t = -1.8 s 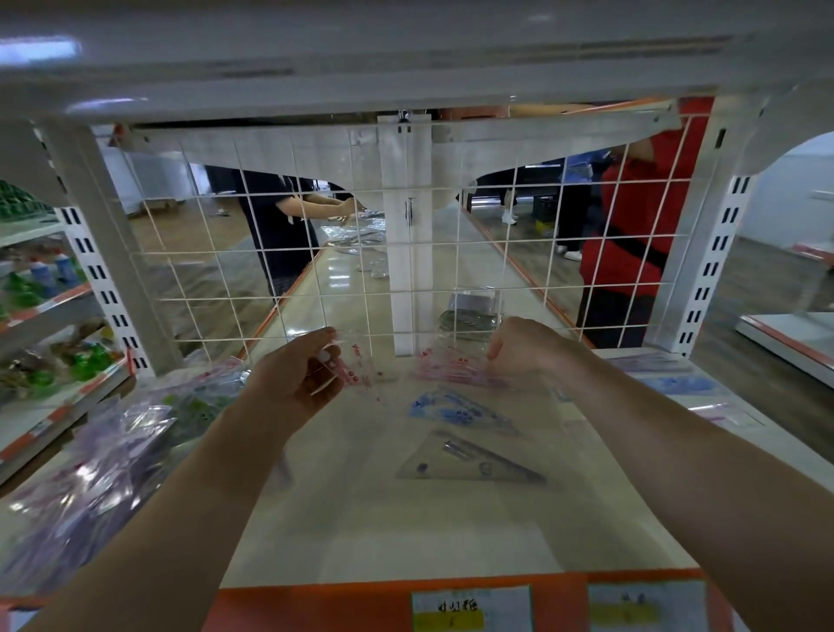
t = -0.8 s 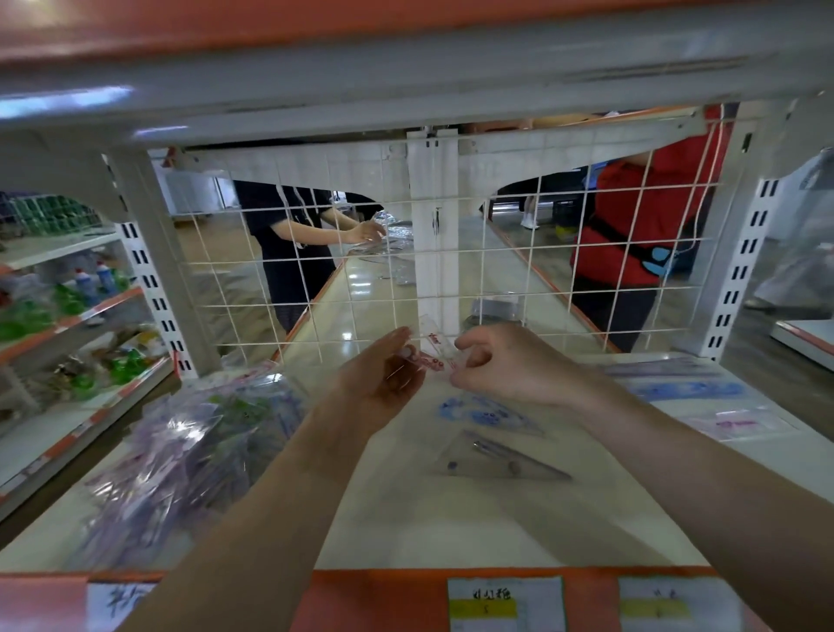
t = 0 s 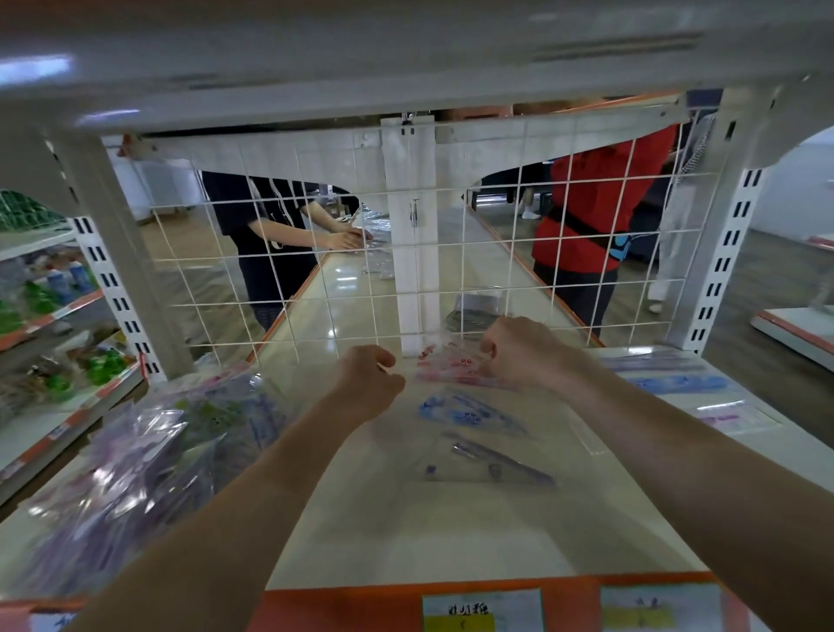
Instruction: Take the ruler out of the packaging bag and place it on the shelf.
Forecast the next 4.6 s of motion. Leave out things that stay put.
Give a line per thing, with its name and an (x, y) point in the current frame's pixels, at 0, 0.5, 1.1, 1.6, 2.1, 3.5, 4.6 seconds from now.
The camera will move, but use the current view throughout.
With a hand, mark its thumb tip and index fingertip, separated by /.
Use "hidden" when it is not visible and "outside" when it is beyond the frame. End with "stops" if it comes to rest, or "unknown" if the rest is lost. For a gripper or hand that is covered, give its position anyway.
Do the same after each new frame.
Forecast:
blue-patterned set square in clear sleeve: hidden hidden hidden (253, 425) (261, 428) (297, 412) (437, 404)
pale purple straight ruler in clear sleeve: hidden hidden hidden hidden hidden (231, 429) (368, 370)
left hand: (398, 373)/(391, 356) (396, 370)/(388, 347) (332, 383)/(335, 359) (196, 419)/(214, 399) (216, 432)/(229, 437) (224, 422)/(243, 429) (394, 386)/(394, 377)
right hand: (487, 364)/(489, 357) (485, 365)/(491, 358) (382, 389)/(381, 373) (248, 466)/(289, 438) (304, 454)/(311, 472) (341, 421)/(348, 431) (481, 402)/(464, 381)

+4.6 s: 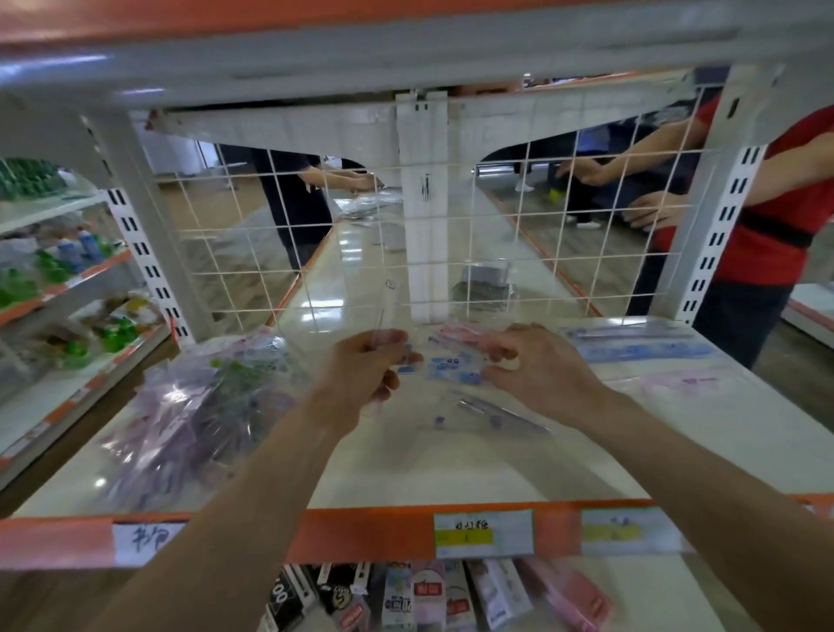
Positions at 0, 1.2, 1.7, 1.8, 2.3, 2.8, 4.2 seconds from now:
blue-patterned set square in clear sleeve: (446, 364) (459, 368) (472, 373) (475, 374) (487, 379) stops
pale purple straight ruler in clear sleeve: (384, 332) (401, 342) (477, 328) (500, 333) (592, 328) (613, 328) (589, 335)
left hand: (407, 347)/(408, 339) (407, 341)/(417, 341) (485, 346)/(491, 352) (488, 346)/(492, 354) (533, 341)/(531, 350) (526, 344)/(530, 353) (282, 371)/(289, 376)
right hand: (485, 362)/(470, 344) (482, 358)/(477, 360) (487, 351)/(483, 336) (515, 355)/(507, 340) (628, 326)/(606, 319) (644, 323)/(621, 311) (344, 385)/(332, 373)

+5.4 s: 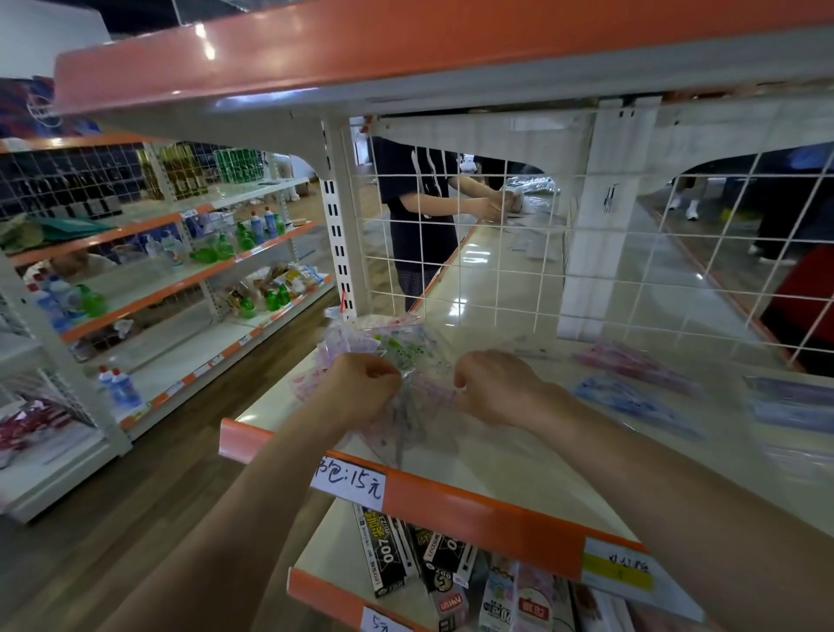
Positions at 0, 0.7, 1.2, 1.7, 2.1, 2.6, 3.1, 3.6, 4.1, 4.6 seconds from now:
green-patterned set square in clear sleeve: (401, 347) (401, 347) (405, 347) (400, 326) (358, 317) (360, 322) (434, 323) (515, 323) (538, 327) (530, 323)
pale purple set square in clear sleeve: hidden hidden hidden hidden (417, 331) (411, 330) (530, 324) (597, 344) (616, 340) (621, 369)
left hand: (392, 375)/(405, 375) (392, 353)/(403, 355) (387, 352)/(398, 356) (397, 294)/(412, 321) (369, 328)/(388, 330) (363, 330)/(377, 331) (456, 337)/(463, 339) (523, 354)/(537, 344) (558, 352)/(565, 357) (555, 354)/(559, 346)
right hand: (443, 390)/(459, 377) (428, 364)/(439, 361) (460, 332)/(456, 338) (415, 309)/(404, 312) (450, 337)/(440, 321) (435, 342)/(435, 332) (512, 340)/(500, 328) (585, 329)/(579, 335) (590, 356)/(588, 348) (613, 376)/(596, 372)

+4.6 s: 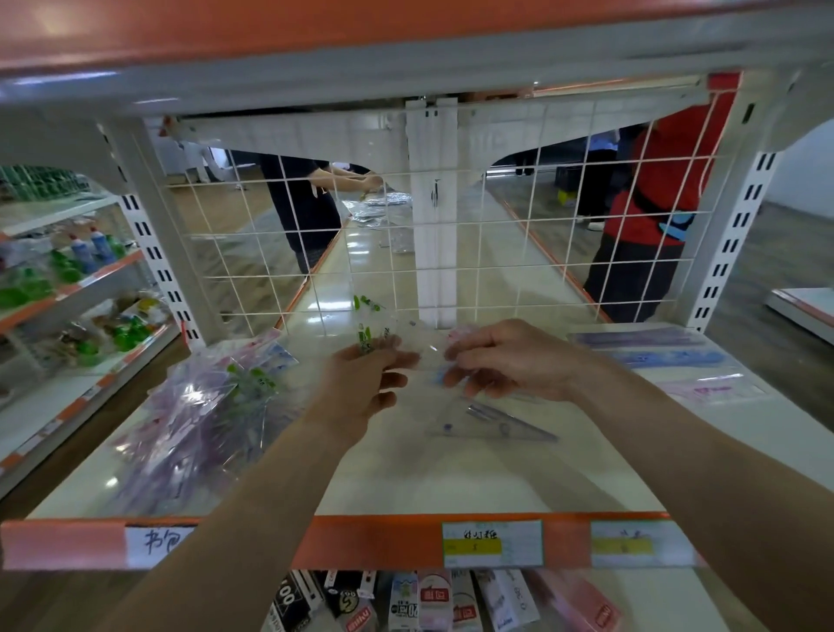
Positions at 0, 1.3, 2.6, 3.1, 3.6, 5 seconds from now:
green-patterned set square in clear sleeve: (373, 326) (404, 341) (436, 337) (442, 359) (445, 352) (486, 483)
pale purple set square in clear sleeve: (451, 357) (491, 418) (493, 430) (493, 430) (493, 430) (471, 422)
left hand: (403, 351)/(406, 342) (417, 362)/(419, 366) (432, 369)/(441, 366) (440, 368)/(438, 368) (451, 370)/(462, 368) (447, 432)/(439, 404)
right hand: (455, 361)/(442, 360) (500, 427)/(514, 416) (481, 369)/(481, 361) (461, 339)/(456, 338) (474, 377)/(469, 351) (499, 430)/(498, 420)

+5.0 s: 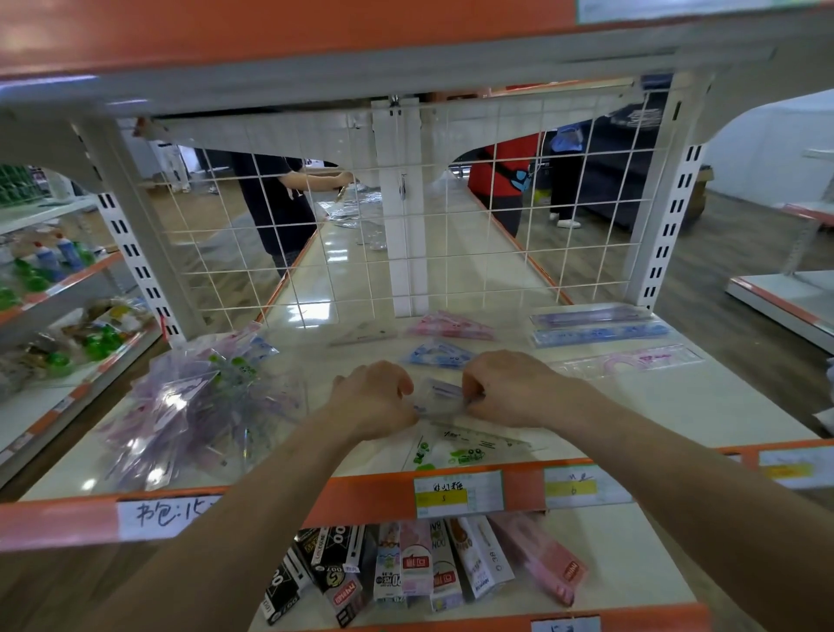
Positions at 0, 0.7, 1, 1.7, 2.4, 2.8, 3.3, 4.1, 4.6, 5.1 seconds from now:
green-patterned set square in clear sleeve: (456, 448) (446, 449) stops
clear set square in clear sleeve: hidden hidden hidden hidden (276, 411) (286, 401) (218, 393) (154, 421) (169, 413) (254, 396)
clear set square in clear sleeve: hidden hidden hidden hidden (229, 438) (229, 438) (229, 438) (227, 428) (259, 419) (314, 367)
left hand: (419, 405)/(412, 382) (404, 383)/(399, 364) (398, 384)/(392, 367) (329, 381)/(325, 366) (171, 409)/(185, 402) (180, 404)/(197, 398) (214, 372)/(231, 376) (149, 402)/(167, 400) (166, 393)/(178, 393) (256, 364)/(257, 368)
right hand: (466, 400)/(465, 392) (462, 453)/(445, 428) (455, 444)/(445, 427) (364, 392)/(355, 388) (251, 382)/(261, 377) (272, 398)/(296, 381) (220, 366)/(223, 379) (227, 430)/(258, 422) (261, 424)/(271, 426) (317, 357)/(321, 349)

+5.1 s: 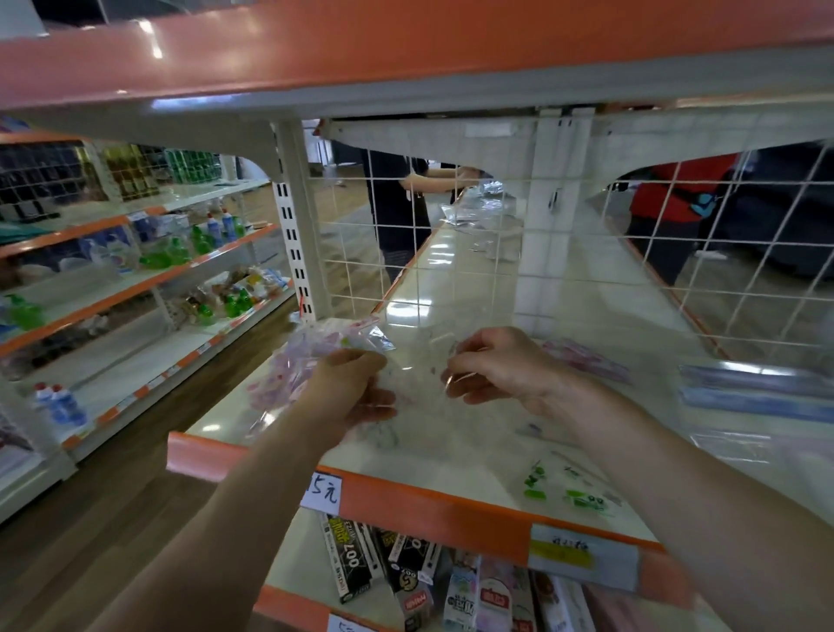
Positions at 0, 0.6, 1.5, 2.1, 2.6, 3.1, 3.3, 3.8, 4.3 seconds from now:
clear set square in clear sleeve: (380, 391) (460, 398) (431, 385) (427, 342) (429, 351) (471, 343) (478, 335) (489, 338) (487, 341)
clear set square in clear sleeve: (440, 375) (501, 377) (487, 366) (480, 344) (479, 346) hidden hidden hidden hidden
left hand: (385, 360)/(387, 364) (471, 390)/(468, 387) (435, 360)/(446, 358) (431, 337)/(443, 335) (433, 331)/(444, 331) (451, 334)/(454, 327) (450, 336)/(452, 333) (466, 348)/(476, 351) (460, 348)/(472, 349)
right hand: (445, 366)/(449, 359) (524, 367)/(521, 361) (526, 375)/(533, 370) (508, 345)/(510, 339) (509, 349)/(516, 352) (481, 320)/(474, 325) (494, 318)/(489, 318) (510, 308)/(494, 310) (493, 352)/(498, 344)

